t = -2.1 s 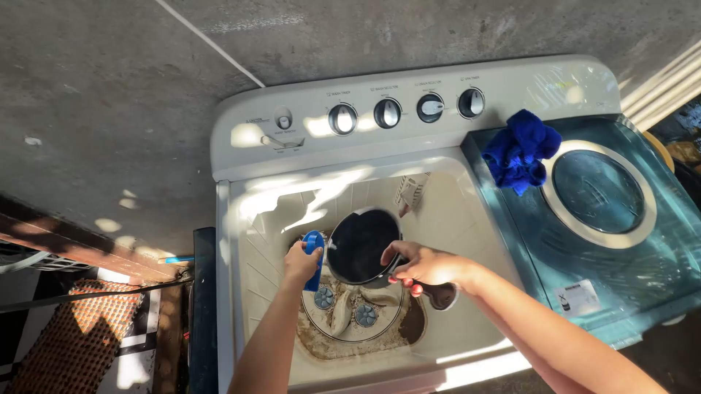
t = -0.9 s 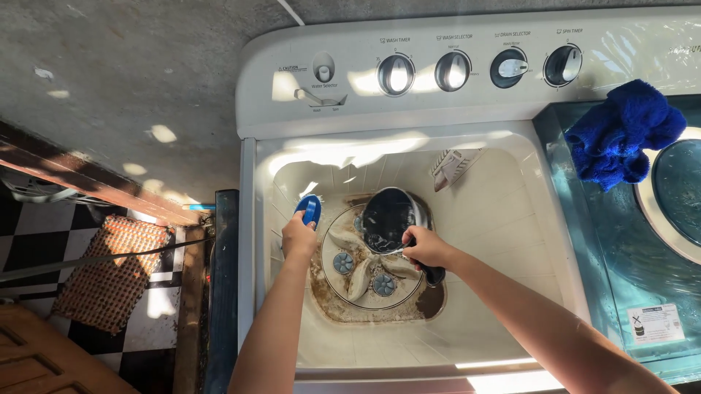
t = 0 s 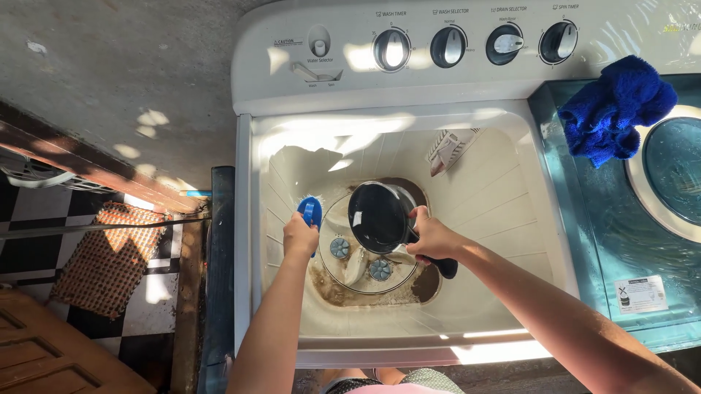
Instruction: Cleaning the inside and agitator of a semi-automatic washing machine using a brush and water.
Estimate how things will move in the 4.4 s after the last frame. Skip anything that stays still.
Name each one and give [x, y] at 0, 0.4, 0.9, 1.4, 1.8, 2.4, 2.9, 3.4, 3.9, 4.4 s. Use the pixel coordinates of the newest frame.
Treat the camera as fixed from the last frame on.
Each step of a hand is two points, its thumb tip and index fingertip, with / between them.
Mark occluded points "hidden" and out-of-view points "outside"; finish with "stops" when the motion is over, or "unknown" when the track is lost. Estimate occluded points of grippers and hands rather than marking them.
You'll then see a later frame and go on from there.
black plastic water dipper: [381, 219] [348, 265] [352, 240] [404, 281] [425, 260] [428, 275] [397, 249] [408, 167] [442, 165] [475, 175]
blue scrub brush: [310, 217] [302, 216] [305, 220] [323, 228] [300, 213] [297, 219] [304, 226] [319, 228] [330, 228] [401, 195]
left hand: [314, 225]/[302, 217] [305, 225]/[295, 221] [307, 232]/[296, 224] [323, 239]/[315, 231] [302, 217]/[294, 209] [303, 219]/[287, 214] [311, 223]/[298, 219] [325, 221]/[311, 218] [336, 221]/[323, 215] [414, 192]/[402, 188]
right hand: [409, 247]/[411, 218] [388, 286]/[383, 263] [387, 268]/[385, 252] [454, 290]/[440, 275] [475, 285]/[466, 271] [479, 296]/[469, 284] [420, 275]/[429, 283] [441, 178]/[421, 194] [475, 183]/[450, 194] [513, 253]/[523, 228]

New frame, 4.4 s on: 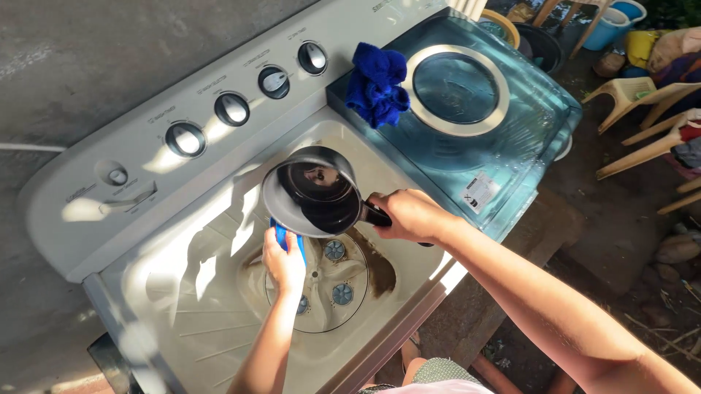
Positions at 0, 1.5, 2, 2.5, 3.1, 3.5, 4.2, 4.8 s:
black plastic water dipper: [313, 194] [658, 47] [567, 20] [496, 39] [487, 50] [519, 20] outside [462, 145]
blue scrub brush: [287, 239] [560, 68] [514, 37] [484, 49] [477, 73] [488, 43] [528, 110] [425, 342]
left hand: [294, 230]/[285, 232] [566, 62]/[554, 63] [520, 34]/[510, 40] [488, 45]/[480, 53] [480, 70]/[475, 77] [490, 39]/[484, 47] [536, 103]/[518, 112] [440, 325]/[418, 334]
right hand: [378, 230]/[374, 207] [657, 80]/[659, 86] [577, 40]/[575, 42] [514, 52]/[510, 48] [499, 62]/[503, 67] [543, 38]/[542, 42] outside/[603, 2] [515, 142]/[520, 144]

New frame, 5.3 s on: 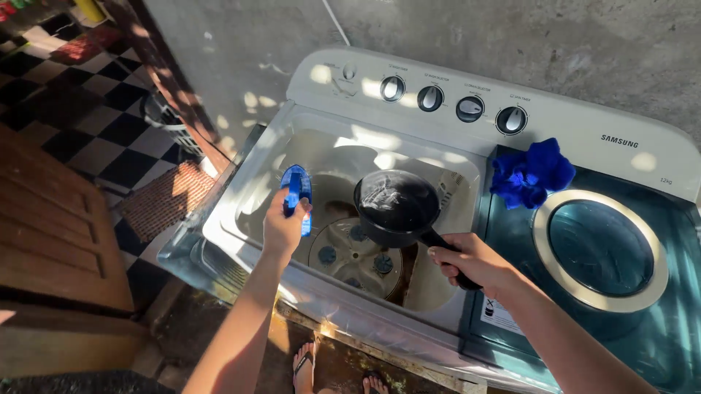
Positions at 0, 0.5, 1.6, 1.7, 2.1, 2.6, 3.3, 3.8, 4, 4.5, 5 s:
black plastic water dipper: [396, 208] [386, 187] [418, 208] [419, 206] [418, 204] [408, 221] [420, 214] [405, 238] [413, 231] [417, 201] [388, 222]
blue scrub brush: [296, 196] [314, 176] [323, 192] [323, 192] [321, 195] [320, 194] [324, 194] [325, 196] [326, 197] [323, 195] [323, 208]
left hand: [307, 201]/[301, 189] [318, 181]/[317, 175] [323, 201]/[321, 194] [324, 201]/[322, 194] [323, 201]/[321, 196] [322, 200]/[320, 196] [324, 202]/[321, 197] [324, 204]/[322, 199] [325, 205]/[324, 199] [322, 203]/[321, 198] [320, 213]/[321, 205]
right hand: [430, 251]/[437, 261] [391, 225]/[392, 234] [419, 239]/[415, 245] [418, 240]/[414, 246] [411, 244]/[412, 255] [409, 254]/[408, 266] [409, 258]/[406, 261] [392, 266]/[385, 271] [398, 265]/[392, 270] [411, 253]/[410, 260] [427, 266]/[424, 251]

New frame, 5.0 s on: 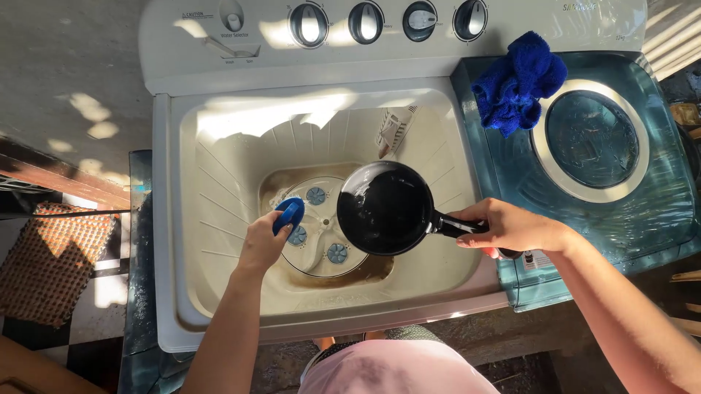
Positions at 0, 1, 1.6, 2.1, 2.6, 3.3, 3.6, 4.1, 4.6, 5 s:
black plastic water dipper: [386, 208] [376, 190] [357, 166] [333, 174] [392, 222] [354, 200] [388, 202] [374, 182] [383, 190] [385, 192]
blue scrub brush: [288, 216] [282, 216] [304, 225] [289, 197] [330, 218] [293, 210] [318, 194] [322, 195] stops
left hand: [289, 224]/[283, 212] [284, 224]/[279, 214] [317, 208]/[307, 201] [312, 202]/[306, 210] [361, 225]/[351, 229] [327, 210]/[315, 223] [355, 213]/[342, 212] [343, 206]/[334, 216] [349, 211]/[340, 211] [351, 213]/[346, 215]
right hand: [458, 244]/[439, 223] [428, 221]/[413, 205] [382, 230]/[384, 230] [358, 256]/[354, 249] [431, 199]/[436, 197] [419, 214]/[419, 205] [398, 236]/[394, 230] [405, 213]/[414, 226] [393, 209]/[389, 210] [386, 226]/[386, 225]

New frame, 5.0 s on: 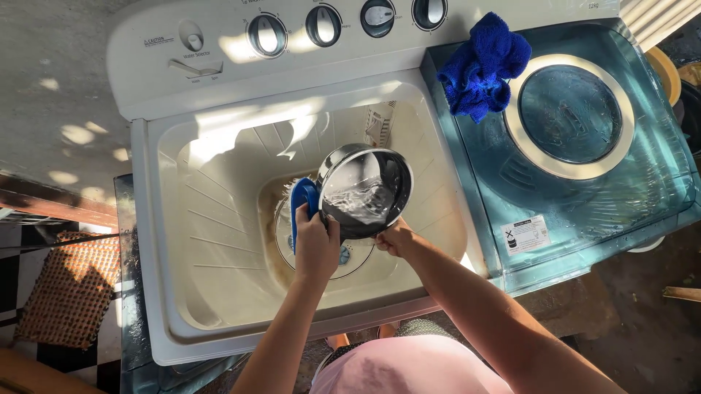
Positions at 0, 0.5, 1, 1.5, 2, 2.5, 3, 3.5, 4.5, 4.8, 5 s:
black plastic water dipper: [364, 192] [371, 182] [318, 179] [330, 151] [290, 185] [352, 174] [540, 134] outside outside outside [666, 84]
blue scrub brush: [303, 204] [304, 193] [296, 219] [301, 225] [264, 227] [293, 217] [415, 175] outside [694, 116] [648, 102] [618, 109]
left hand: [331, 216]/[327, 218] [333, 207]/[329, 204] [317, 213]/[325, 217] [317, 218]/[320, 208] [287, 227]/[285, 229] [299, 226]/[304, 213] [429, 194]/[438, 169] outside [700, 113]/[681, 101] [655, 102]/[635, 98] [624, 105]/[608, 109]
right hand: [378, 224]/[377, 224] [365, 221]/[359, 222] [329, 248]/[329, 246] [364, 216]/[367, 212] [361, 234]/[358, 217] [403, 236]/[405, 220] [551, 246]/[551, 228] outside outside outside [683, 111]/[678, 106]

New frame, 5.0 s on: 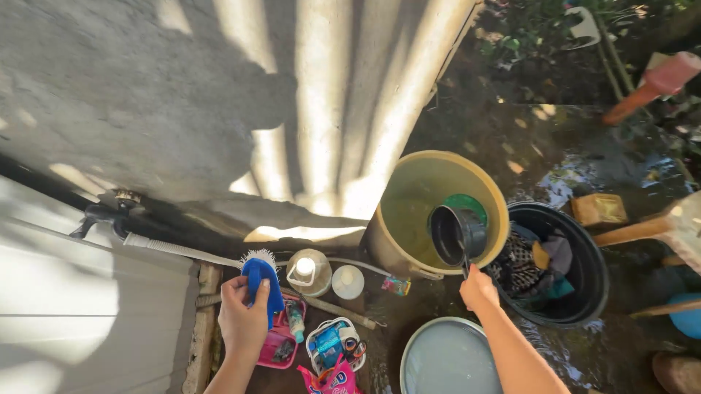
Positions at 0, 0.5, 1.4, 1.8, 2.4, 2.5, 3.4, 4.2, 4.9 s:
black plastic water dipper: [457, 234] [437, 226] [420, 223] [173, 257] hidden hidden outside outside outside
blue scrub brush: [262, 285] [276, 279] [225, 291] outside hidden hidden outside outside outside
left hand: [266, 283]/[248, 282] [277, 276]/[261, 281] [219, 289]/[204, 289] outside unknown
right hand: [467, 281]/[471, 269] [451, 262]/[452, 248] [453, 296]/[451, 295] outside/[298, 379] unknown

